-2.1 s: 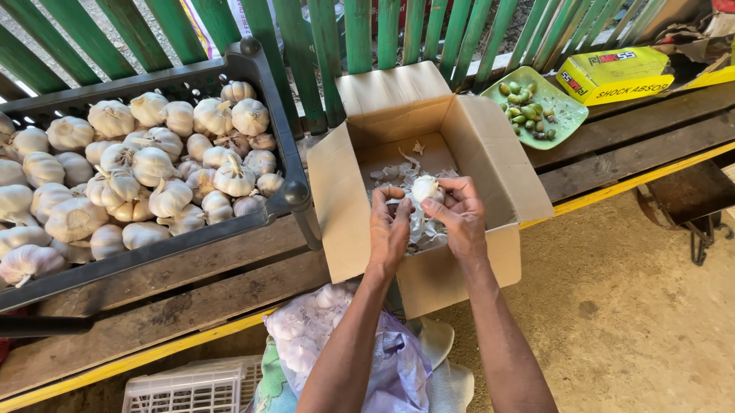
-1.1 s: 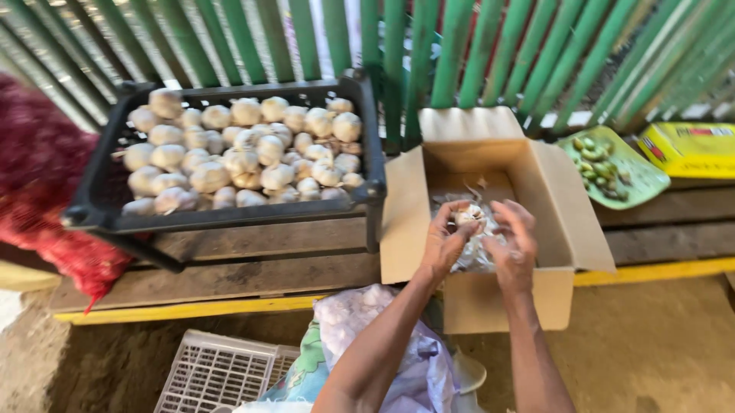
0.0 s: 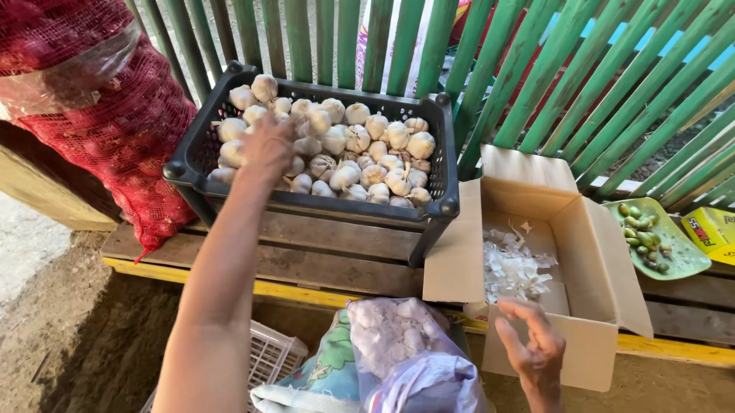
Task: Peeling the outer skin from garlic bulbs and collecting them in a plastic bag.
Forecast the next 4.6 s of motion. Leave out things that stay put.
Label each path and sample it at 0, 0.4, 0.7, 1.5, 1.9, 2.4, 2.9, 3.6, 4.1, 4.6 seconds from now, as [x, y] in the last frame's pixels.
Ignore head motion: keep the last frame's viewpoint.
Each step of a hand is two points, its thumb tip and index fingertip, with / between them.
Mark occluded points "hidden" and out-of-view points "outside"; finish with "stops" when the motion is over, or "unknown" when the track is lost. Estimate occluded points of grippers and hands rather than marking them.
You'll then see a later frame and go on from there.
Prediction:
garlic bulb: [332, 134] [299, 123] stops
garlic bulb: hidden hidden hidden hidden hidden hidden [502, 335] [533, 264] [525, 279] [529, 271]
purple plastic bag of garlic: [411, 359] [411, 359] [416, 373] [409, 364] [404, 359] [410, 356] [417, 351] stops
left hand: [285, 153]/[298, 124] [303, 181]/[310, 171] [369, 310]/[371, 301] [362, 304]/[369, 301] [362, 301]/[367, 292] [388, 292]/[381, 270] [497, 268]/[507, 255] [530, 273]/[533, 253] [532, 263]/[536, 263] [534, 267]/[534, 263]
right hand: [500, 322]/[505, 303] outside outside/[421, 397] [380, 380]/[371, 355] outside/[368, 412] unknown

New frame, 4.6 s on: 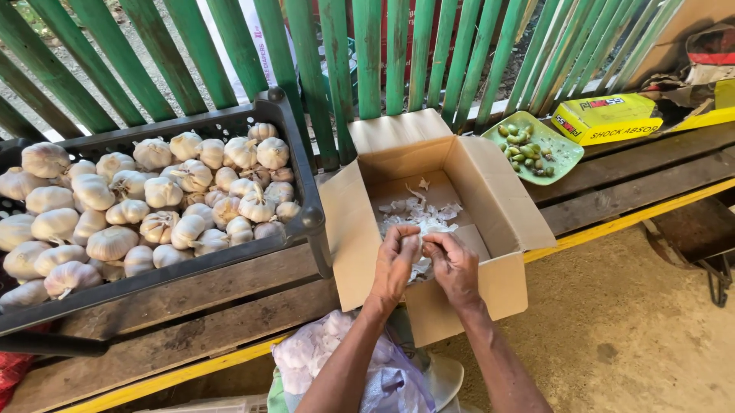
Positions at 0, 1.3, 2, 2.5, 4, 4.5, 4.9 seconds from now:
garlic bulb: [416, 244] [406, 229] [233, 185] [192, 201] stops
garlic bulb: hidden hidden hidden hidden hidden outside [436, 325]
purple plastic bag of garlic: [350, 369] [350, 369] [350, 369] [350, 369] [357, 382] [354, 402] [354, 402]
left hand: [417, 240]/[417, 235] [408, 233]/[397, 217] [233, 203]/[201, 180] [166, 304]/[170, 308] [288, 345]/[289, 334] [288, 343]/[278, 329] [376, 335]/[374, 315]
right hand: [427, 242]/[428, 237] [427, 242]/[430, 226] [419, 250]/[424, 249] [415, 257]/[413, 254] [320, 383]/[303, 353] outside [462, 318]/[430, 303]

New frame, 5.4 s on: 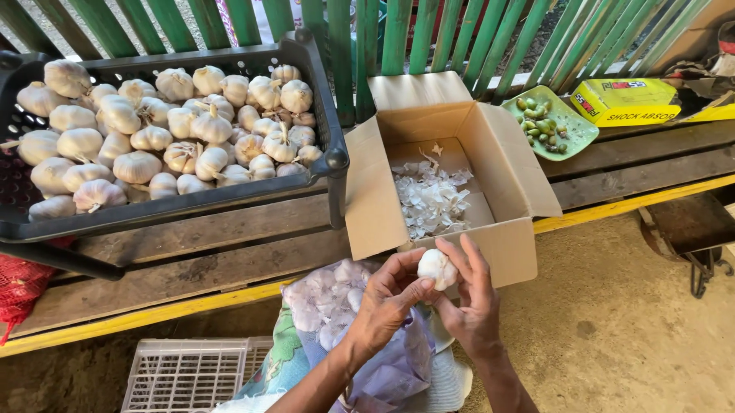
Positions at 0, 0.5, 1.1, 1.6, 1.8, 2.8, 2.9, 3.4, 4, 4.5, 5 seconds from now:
garlic bulb: [436, 268] [417, 266] [399, 267] [389, 264] [387, 262] [385, 268] [385, 268] [383, 266] [378, 262] [374, 259] [229, 142]
left hand: [428, 282]/[429, 257] [411, 280]/[412, 251] [395, 265]/[399, 253] [375, 262]/[380, 248] [381, 266]/[379, 247] [391, 288]/[382, 252] [392, 288]/[383, 252] [384, 279]/[384, 264] [369, 275]/[376, 269] [372, 278]/[365, 243] [285, 210]/[256, 173]
right hand: [425, 290]/[461, 240] [411, 289]/[426, 252] [393, 288]/[400, 274] [395, 287]/[405, 256] [395, 280]/[403, 257] [397, 277]/[394, 265] [398, 276]/[395, 268] [406, 266]/[407, 253] [369, 287]/[371, 258] [391, 262]/[392, 257] [395, 373]/[396, 377]

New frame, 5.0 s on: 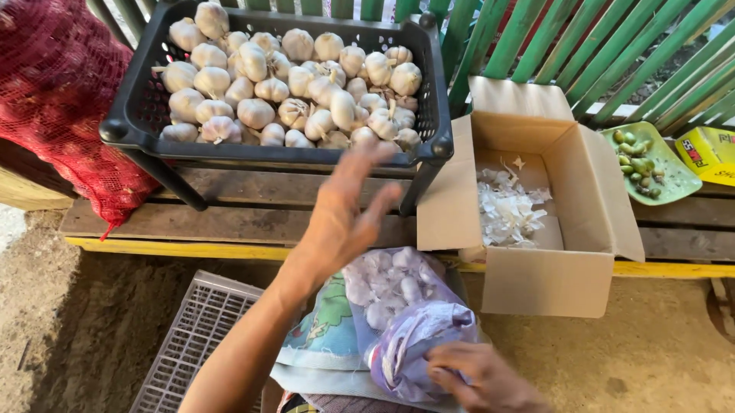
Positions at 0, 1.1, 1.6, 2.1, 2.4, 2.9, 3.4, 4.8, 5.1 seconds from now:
garlic bulb: [342, 109] [344, 128] stops
garlic bulb: hidden hidden hidden [523, 278] [537, 245] [521, 230] [512, 222] [509, 221] [504, 220]
left hand: [385, 187]/[374, 145] [346, 257]/[350, 259] [350, 255]/[337, 248] [467, 249]/[470, 232] [527, 258]/[533, 228] [508, 229]/[511, 211] [499, 222]/[505, 203] [498, 219]/[502, 205] [494, 218]/[498, 201]
right hand: [437, 373]/[436, 376] [364, 316]/[361, 283] [397, 391]/[391, 359] [507, 299]/[535, 262] [520, 259]/[563, 230] [528, 246]/[536, 237] [518, 242]/[533, 228] [514, 241]/[519, 239] [527, 241]/[532, 230]

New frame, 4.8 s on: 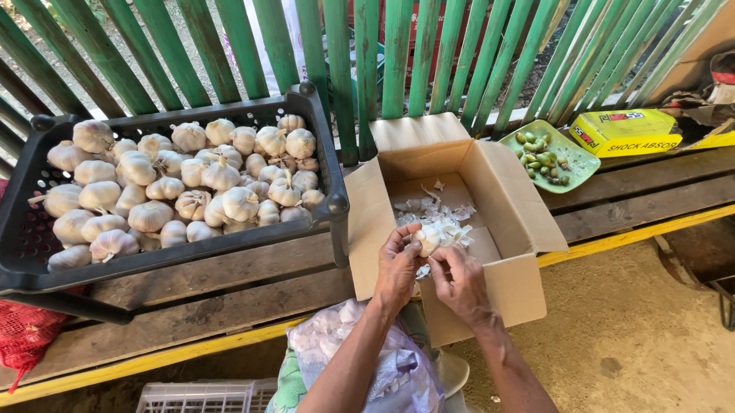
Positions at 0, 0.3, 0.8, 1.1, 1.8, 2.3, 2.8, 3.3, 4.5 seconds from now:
garlic bulb: [426, 240] [423, 240] [423, 239] [424, 241] [422, 240] [429, 244] [431, 245] [433, 244] [264, 175]
left hand: [418, 240]/[418, 226] [413, 241]/[413, 224] [426, 248]/[416, 226] [427, 248]/[418, 226] [422, 248]/[415, 227] [435, 259]/[431, 256] [435, 257]/[434, 236] [438, 257]/[438, 231] [283, 199]/[259, 176]
right hand: [433, 258]/[438, 255] [448, 253]/[449, 242] [440, 251]/[442, 244] [441, 252]/[443, 250] [441, 255]/[441, 244] [437, 263]/[439, 233] [442, 257]/[444, 238] [445, 255]/[448, 248] [447, 265]/[439, 271]

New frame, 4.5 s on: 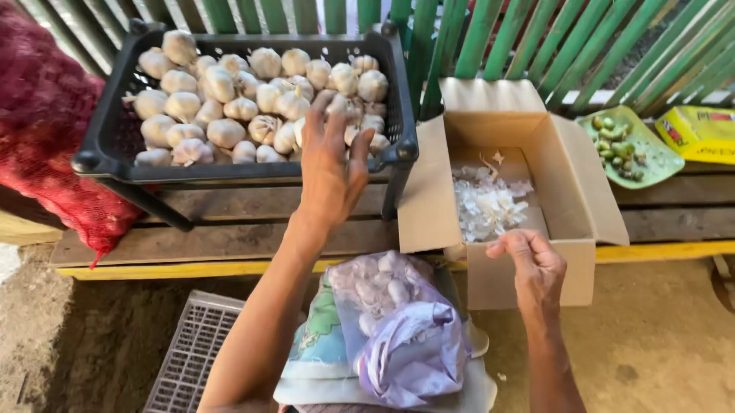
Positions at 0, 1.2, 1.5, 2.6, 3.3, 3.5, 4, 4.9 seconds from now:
garlic bulb: [339, 110] [341, 86] stops
garlic bulb: hidden hidden hidden [494, 272] [508, 209] [503, 208] [496, 207] [490, 216]
left hand: [367, 133]/[354, 103] [334, 266]/[339, 267] [335, 265]/[339, 270] [410, 236]/[408, 223] [503, 214]/[506, 191] [503, 210]/[506, 190] [493, 201]/[495, 190] [490, 194]/[490, 195]
right hand: [512, 237]/[501, 241] [348, 285]/[342, 272] [346, 300]/[343, 274] [504, 281]/[499, 254] [517, 221]/[517, 195] [501, 226]/[518, 196] [514, 217]/[516, 212] [511, 210]/[512, 211]

